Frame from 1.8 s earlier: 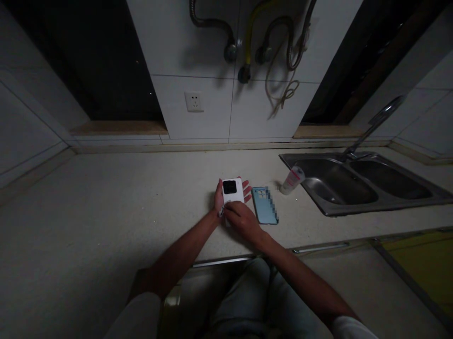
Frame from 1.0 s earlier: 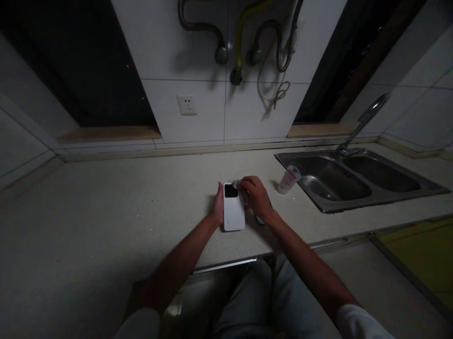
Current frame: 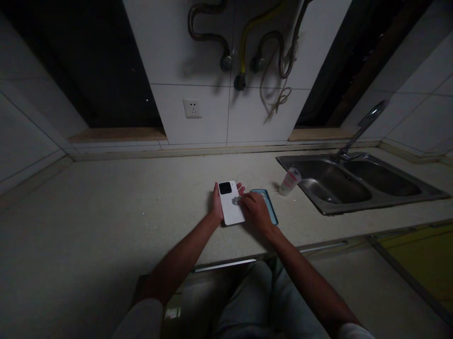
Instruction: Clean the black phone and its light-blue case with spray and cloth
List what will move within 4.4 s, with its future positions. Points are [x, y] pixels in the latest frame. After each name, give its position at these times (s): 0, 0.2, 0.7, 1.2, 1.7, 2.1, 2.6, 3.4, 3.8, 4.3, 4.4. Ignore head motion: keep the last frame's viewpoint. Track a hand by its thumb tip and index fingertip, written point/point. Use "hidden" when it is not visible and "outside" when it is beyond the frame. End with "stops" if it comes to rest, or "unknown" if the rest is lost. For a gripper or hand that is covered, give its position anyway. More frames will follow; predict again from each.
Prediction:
small white cloth: [236, 201] [225, 215] [229, 215] [245, 207] [231, 211] [230, 209] [228, 210] [236, 208] stops
left hand: [218, 183]/[234, 181] [217, 184]/[233, 182] [214, 187]/[228, 183] [220, 188]/[225, 188] [221, 189]/[222, 187] [220, 190]/[221, 187] [216, 188]/[218, 183] stops
right hand: [238, 205]/[235, 205] [231, 213]/[228, 212] [235, 216]/[232, 216] [250, 212]/[250, 213] [235, 209]/[236, 212] [234, 205]/[234, 207] [234, 204]/[235, 210] [237, 207]/[241, 209] [236, 206]/[239, 210] [235, 206]/[237, 207] [234, 207]/[236, 206]

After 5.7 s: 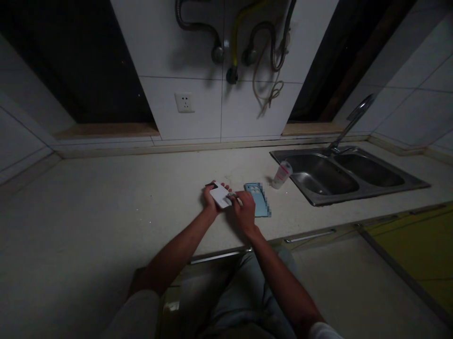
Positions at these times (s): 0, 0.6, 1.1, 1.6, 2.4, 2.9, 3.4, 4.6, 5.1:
white-backed phone with black screen: [220, 195] [218, 195] [218, 187] [240, 195] [253, 197] stops
light-blue phone case: [258, 200] [258, 200] [258, 200] [258, 200] [258, 200] [263, 194] [262, 195] [254, 211] [259, 200]
left hand: [214, 186]/[215, 181] [210, 177]/[214, 174] [214, 172]/[210, 170] [234, 183]/[227, 177] [253, 193]/[246, 187] [255, 195]/[251, 189] [252, 191]/[249, 187] [252, 194]/[246, 193] [254, 185]/[251, 185]
right hand: [229, 200]/[226, 200] [236, 201]/[234, 200] [236, 196]/[231, 188] [249, 205]/[246, 205] [264, 200]/[261, 201] [262, 201]/[259, 201] [261, 201]/[257, 202] [253, 206]/[254, 205] [261, 207]/[258, 193]

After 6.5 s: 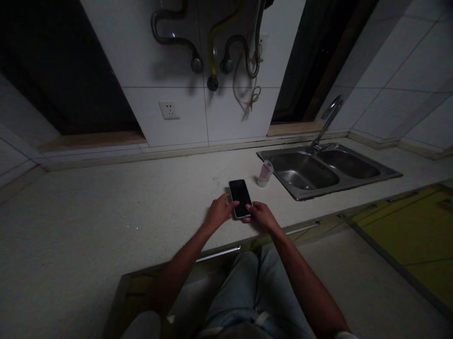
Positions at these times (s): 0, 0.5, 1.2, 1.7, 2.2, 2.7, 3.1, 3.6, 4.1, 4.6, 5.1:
white-backed phone with black screen: [241, 198] [235, 204] [233, 206] [232, 206] [232, 206] [233, 203] [222, 204] [215, 205] [212, 201] [209, 198] [208, 197]
light-blue phone case: [241, 200] [235, 205] [233, 208] [232, 208] [232, 208] [233, 203] [222, 205] [215, 207] [212, 202] [209, 200] [208, 199]
left hand: [238, 203]/[232, 197] [210, 204]/[211, 200] [210, 202]/[212, 197] [219, 220]/[210, 226] [219, 203]/[217, 204] [222, 200]/[221, 203] [227, 195]/[232, 196] [206, 184]/[225, 195] [197, 182]/[219, 188] [192, 181]/[215, 185] [193, 180]/[214, 185]
right hand: [244, 206]/[247, 210] [238, 209]/[243, 214] [242, 209]/[241, 208] [281, 195]/[285, 205] [245, 206]/[244, 208] [236, 208]/[235, 199] [229, 210]/[228, 200] [253, 191]/[248, 194] [249, 196]/[245, 199] [246, 198]/[242, 201] [222, 208]/[219, 205]

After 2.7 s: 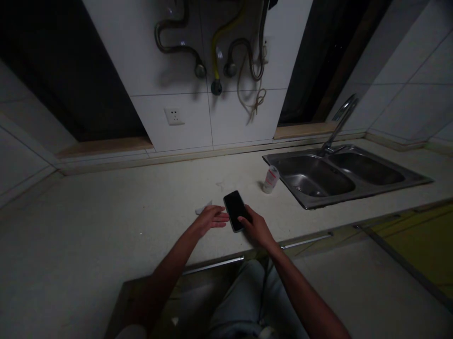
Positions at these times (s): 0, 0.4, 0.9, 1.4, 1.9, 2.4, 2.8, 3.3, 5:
white-backed phone with black screen: [237, 210] [225, 212] [218, 212] [215, 208] [212, 205] [211, 204] [211, 205] [212, 206] [213, 195]
light-blue phone case: [237, 211] [225, 213] [218, 214] [215, 209] [212, 207] [211, 205] [211, 206] [212, 207] [216, 193]
left hand: [226, 208]/[225, 210] [230, 202]/[235, 204] [209, 190]/[229, 202] [200, 188]/[223, 195] [196, 187]/[218, 192] [196, 186]/[218, 191] [198, 185]/[217, 195] [208, 188]/[217, 195] [223, 208]/[217, 190]
right hand: [240, 216]/[239, 207] [231, 218]/[232, 207] [258, 199]/[253, 201] [253, 204]/[250, 206] [250, 206]/[247, 208] [225, 217]/[222, 213] [221, 220]/[216, 217] [221, 222]/[218, 215] [221, 212]/[223, 206]

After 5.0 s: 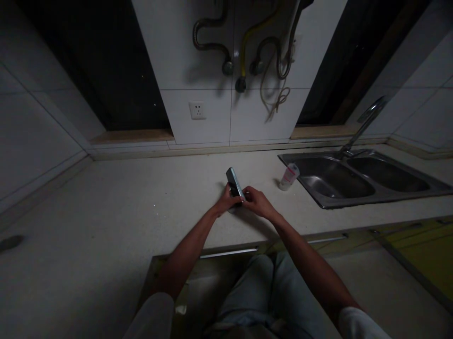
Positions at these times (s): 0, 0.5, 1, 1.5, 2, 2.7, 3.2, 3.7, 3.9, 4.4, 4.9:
white-backed phone with black screen: [233, 186] [226, 190] [227, 192] [230, 193] [228, 192] [227, 196] [225, 193] [224, 194] [225, 194] [227, 194] [214, 187]
light-blue phone case: [236, 185] [225, 186] [227, 188] [232, 190] [230, 188] [231, 193] [227, 189] [226, 189] [226, 189] [239, 185] [246, 180]
left hand: [244, 198]/[236, 182] [236, 198]/[236, 186] [235, 203]/[239, 195] [237, 205]/[239, 197] [232, 204]/[235, 195] [233, 208]/[236, 197] [233, 205]/[233, 200] [232, 205]/[233, 200] [232, 205]/[234, 201] [230, 209]/[236, 201] [219, 191]/[221, 185]
right hand: [241, 202]/[242, 197] [237, 203]/[234, 196] [239, 208]/[234, 198] [242, 209]/[236, 199] [238, 208]/[234, 196] [237, 212]/[233, 196] [237, 211]/[232, 194] [237, 212]/[230, 200] [236, 212]/[232, 201] [243, 204]/[240, 202] [252, 189]/[252, 192]

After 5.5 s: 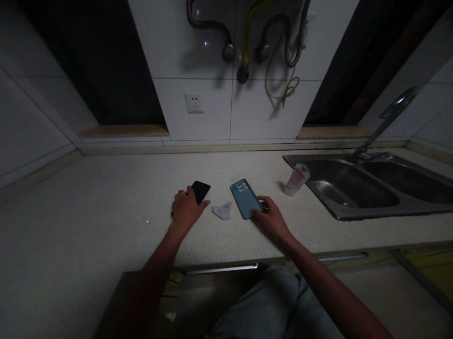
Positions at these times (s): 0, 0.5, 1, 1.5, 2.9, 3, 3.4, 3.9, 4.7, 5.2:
light-blue phone case: [246, 199] [244, 203] [250, 209] stops
small white cloth: [222, 211] [222, 211] [219, 210] [238, 190] [243, 191] [242, 191] [240, 188] [242, 191] [245, 194] [247, 194]
clear spray bottle with pink label: [297, 180] [297, 180] [297, 180] [297, 180] [285, 166] [274, 169] [262, 183] [267, 182] [270, 186] [295, 172]
left hand: [207, 200]/[189, 188] [203, 205]/[191, 189] [205, 202]/[192, 191] [221, 199]/[211, 186] [242, 192]/[249, 185] [240, 190]/[246, 183] [236, 179]/[249, 181] [240, 182]/[253, 184] [243, 182]/[252, 187] [242, 185]/[252, 187]
right hand: [252, 209]/[255, 199] [253, 210]/[256, 206] [225, 212]/[225, 206] [238, 192]/[237, 194] [282, 168]/[281, 163] [270, 172]/[270, 165] [258, 186]/[259, 177] [264, 183]/[265, 176] [261, 188]/[264, 182] [293, 169]/[295, 169]

